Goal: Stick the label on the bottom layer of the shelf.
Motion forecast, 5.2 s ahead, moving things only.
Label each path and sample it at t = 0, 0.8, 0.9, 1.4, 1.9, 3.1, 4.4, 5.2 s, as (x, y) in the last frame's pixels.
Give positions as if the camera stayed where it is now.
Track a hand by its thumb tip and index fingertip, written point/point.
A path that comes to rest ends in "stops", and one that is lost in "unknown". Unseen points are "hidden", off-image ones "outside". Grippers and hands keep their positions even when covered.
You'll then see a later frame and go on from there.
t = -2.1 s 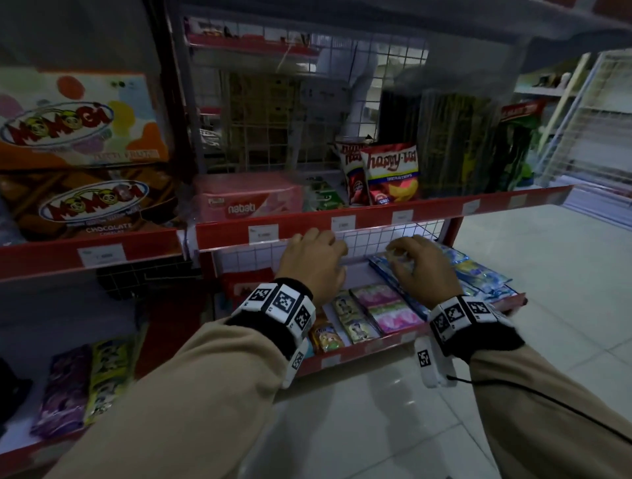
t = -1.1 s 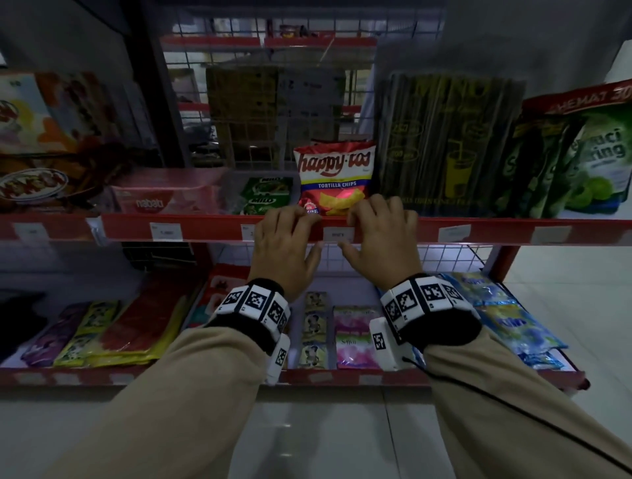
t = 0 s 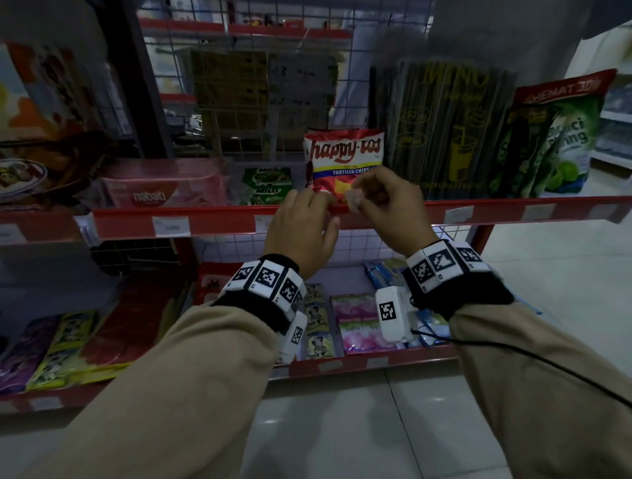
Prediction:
white price label: (354, 200) (358, 193) (356, 196) (356, 204) (351, 216) (352, 220) (352, 220) hidden
left hand: (335, 217)/(327, 205) (338, 205)/(330, 198) (340, 206)/(333, 197) (343, 211)/(338, 197) (339, 213)/(335, 207) (342, 264)/(337, 220) (357, 390)/(354, 352) (360, 388)/(361, 358)
right hand: (359, 199)/(355, 189) (369, 189)/(364, 184) (368, 193)/(363, 189) (368, 202)/(362, 196) (361, 218)/(359, 208) (383, 231)/(384, 222) (389, 382)/(380, 359) (383, 378)/(380, 362)

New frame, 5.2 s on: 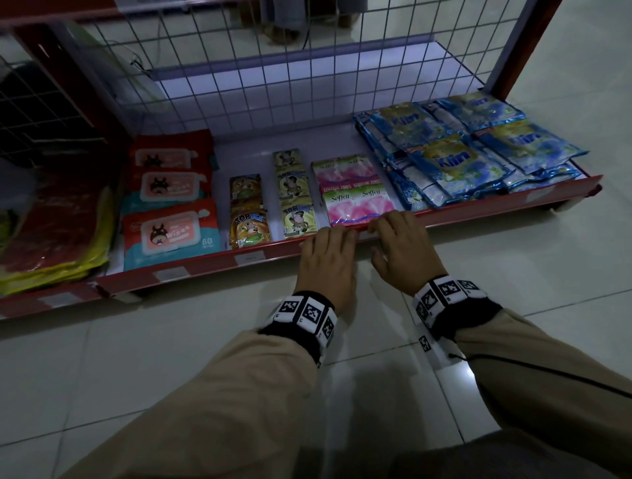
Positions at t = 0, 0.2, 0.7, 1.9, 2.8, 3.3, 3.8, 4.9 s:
white price label: hidden hidden hidden (375, 221) (372, 235) (372, 236) (370, 236) hidden
left hand: (351, 264)/(351, 231) (349, 256)/(349, 233) (350, 255)/(352, 234) (354, 237)/(350, 230) (359, 236)/(354, 230) (349, 241)/(353, 232) (335, 249)/(353, 227) (290, 272)/(301, 241)
right hand: (378, 250)/(375, 233) (383, 251)/(375, 234) (378, 247)/(379, 235) (388, 218)/(381, 215) (390, 234)/(386, 229) (392, 238)/(388, 230) (388, 250)/(379, 230) (341, 264)/(329, 242)

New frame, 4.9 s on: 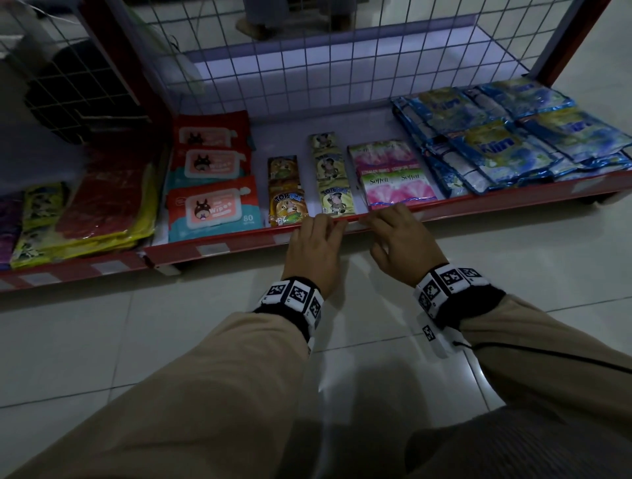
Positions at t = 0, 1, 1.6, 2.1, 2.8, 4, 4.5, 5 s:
white price label: (355, 226) (354, 212) (347, 221) (349, 226) (345, 229) stops
left hand: (328, 252)/(340, 222) (342, 232)/(334, 217) (337, 220)/(334, 222) (337, 224)/(334, 225) (337, 227)/(332, 227) (327, 229)/(326, 222) (325, 230)/(328, 224) (323, 233)/(327, 224)
right hand: (379, 245)/(367, 223) (365, 213)/(368, 212) (351, 230)/(356, 224) (361, 213)/(358, 205) (356, 222)/(355, 203) (355, 226)/(354, 217) (359, 226)/(359, 223) (362, 225)/(359, 221)

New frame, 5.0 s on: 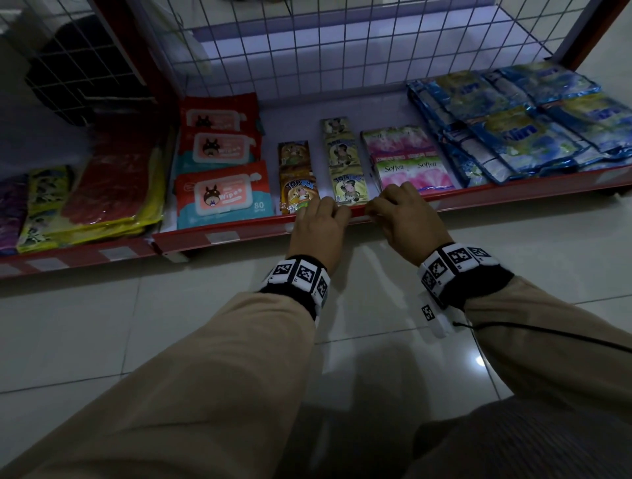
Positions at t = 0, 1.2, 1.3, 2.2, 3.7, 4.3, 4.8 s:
left hand: (336, 222)/(341, 212) (289, 253)/(294, 220) (285, 249)/(292, 219) (281, 253)/(288, 224) (291, 226)/(284, 228) (289, 227)/(286, 217) (288, 228)/(285, 222)
right hand: (377, 214)/(374, 210) (350, 230)/(347, 214) (334, 233)/(329, 217) (314, 234)/(310, 222) (312, 215)/(315, 212) (318, 220)/(313, 213) (320, 220)/(318, 215)

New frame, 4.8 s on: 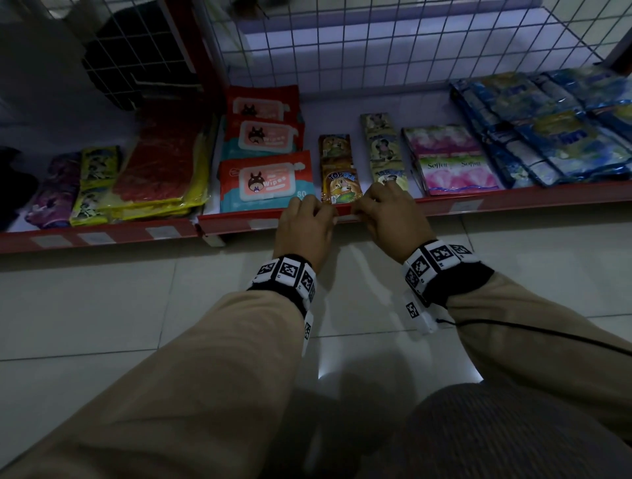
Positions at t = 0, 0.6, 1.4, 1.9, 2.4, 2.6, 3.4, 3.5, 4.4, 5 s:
left hand: (330, 217)/(326, 212) (324, 228)/(325, 214) outside outside outside outside outside outside outside outside
right hand: (362, 212)/(358, 207) (376, 218)/(368, 208) outside outside outside outside outside outside outside outside

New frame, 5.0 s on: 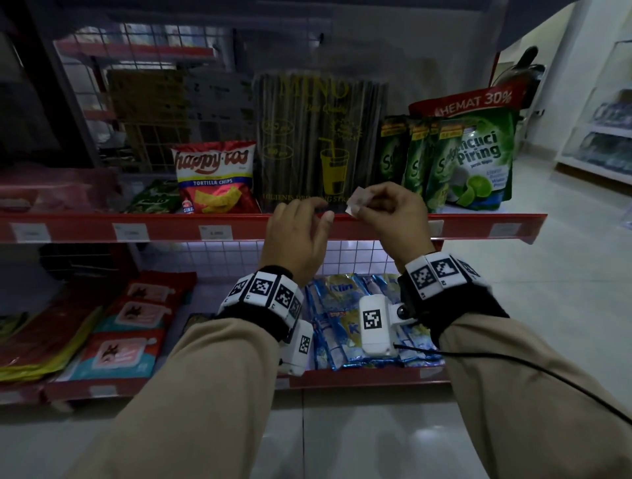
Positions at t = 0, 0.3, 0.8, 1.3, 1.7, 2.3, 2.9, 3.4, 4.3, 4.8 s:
white price label: (357, 201) (340, 211) (338, 215) (347, 211) (336, 211) (325, 210) (320, 223) (320, 231) stops
left hand: (327, 212)/(324, 203) (328, 216)/(325, 214) (338, 222)/(325, 222) (333, 216)/(327, 219) (333, 218)/(323, 220) (308, 222)/(300, 213) (310, 224)/(302, 218) (310, 225)/(305, 221) (302, 224)/(297, 220) (386, 249)/(383, 225)
right hand: (352, 208)/(359, 201) (336, 217)/(343, 209) (342, 219)/(343, 212) (349, 213)/(351, 204) (350, 209)/(355, 209) (337, 208)/(334, 206) (333, 223)/(331, 216) (333, 227)/(334, 221) (353, 226)/(348, 216) (444, 239)/(443, 227)

